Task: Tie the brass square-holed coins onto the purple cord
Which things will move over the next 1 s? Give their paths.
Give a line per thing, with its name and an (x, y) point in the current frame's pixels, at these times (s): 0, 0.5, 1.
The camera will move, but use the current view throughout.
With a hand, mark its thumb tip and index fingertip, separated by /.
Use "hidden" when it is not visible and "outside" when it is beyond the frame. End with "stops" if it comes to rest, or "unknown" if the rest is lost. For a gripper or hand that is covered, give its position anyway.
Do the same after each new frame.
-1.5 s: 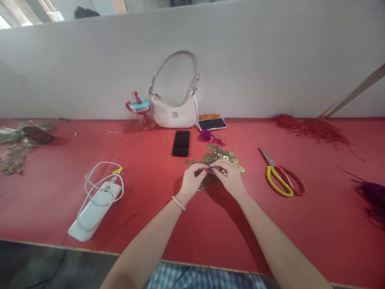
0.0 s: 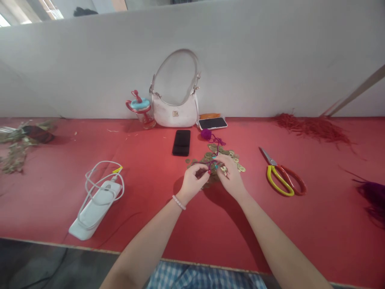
right hand: (218, 167)/(212, 160) (214, 169)/(210, 169) (214, 170)/(209, 169)

